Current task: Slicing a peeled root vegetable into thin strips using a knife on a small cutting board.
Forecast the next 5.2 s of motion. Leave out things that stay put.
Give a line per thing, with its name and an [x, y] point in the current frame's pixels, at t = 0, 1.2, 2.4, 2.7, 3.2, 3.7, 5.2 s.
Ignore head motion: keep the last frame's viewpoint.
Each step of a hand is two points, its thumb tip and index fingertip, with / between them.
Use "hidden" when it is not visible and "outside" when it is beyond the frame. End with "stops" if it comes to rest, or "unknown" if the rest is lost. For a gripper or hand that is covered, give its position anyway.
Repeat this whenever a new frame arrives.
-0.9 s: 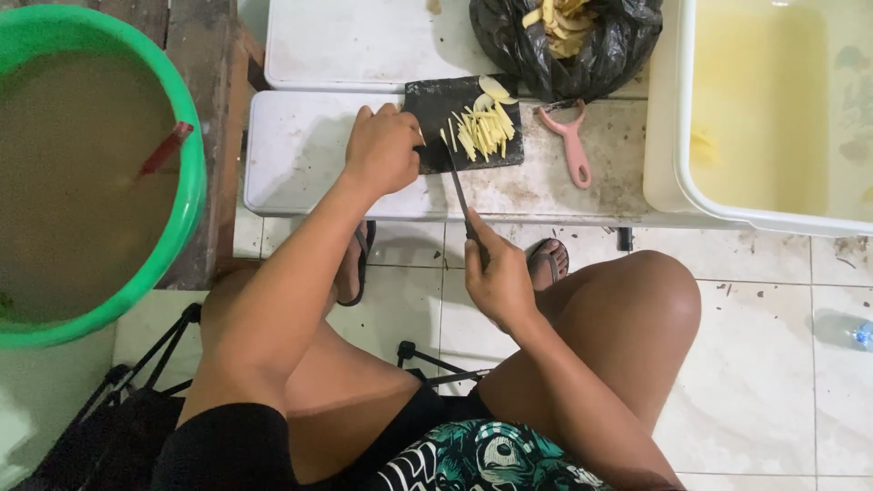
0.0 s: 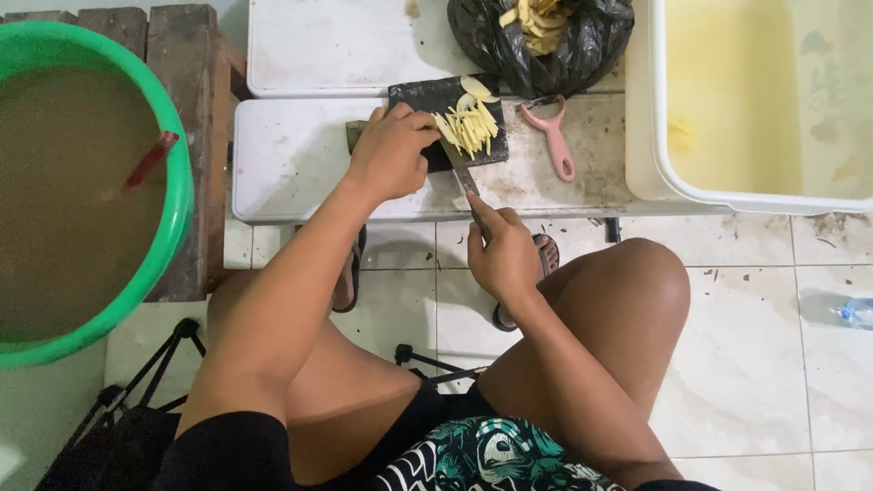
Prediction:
kitchen knife with wooden handle: [465, 181] [702, 14] [609, 22] [607, 33] [479, 123] [447, 184] [450, 200]
pale root vegetable slice: [465, 101] [465, 101] [475, 83] [438, 98] [419, 139] stops
left hand: [418, 155]/[437, 141] [427, 111]/[434, 88] [457, 82]/[473, 80] [425, 82]/[437, 82] [416, 135]/[414, 111] [410, 143]/[407, 151] [408, 138]/[413, 152]
right hand: [479, 228]/[471, 197] outside/[735, 4] [590, 33]/[596, 30] [589, 51]/[591, 41] [486, 163]/[484, 149] [455, 215]/[452, 176] [462, 247]/[459, 207]

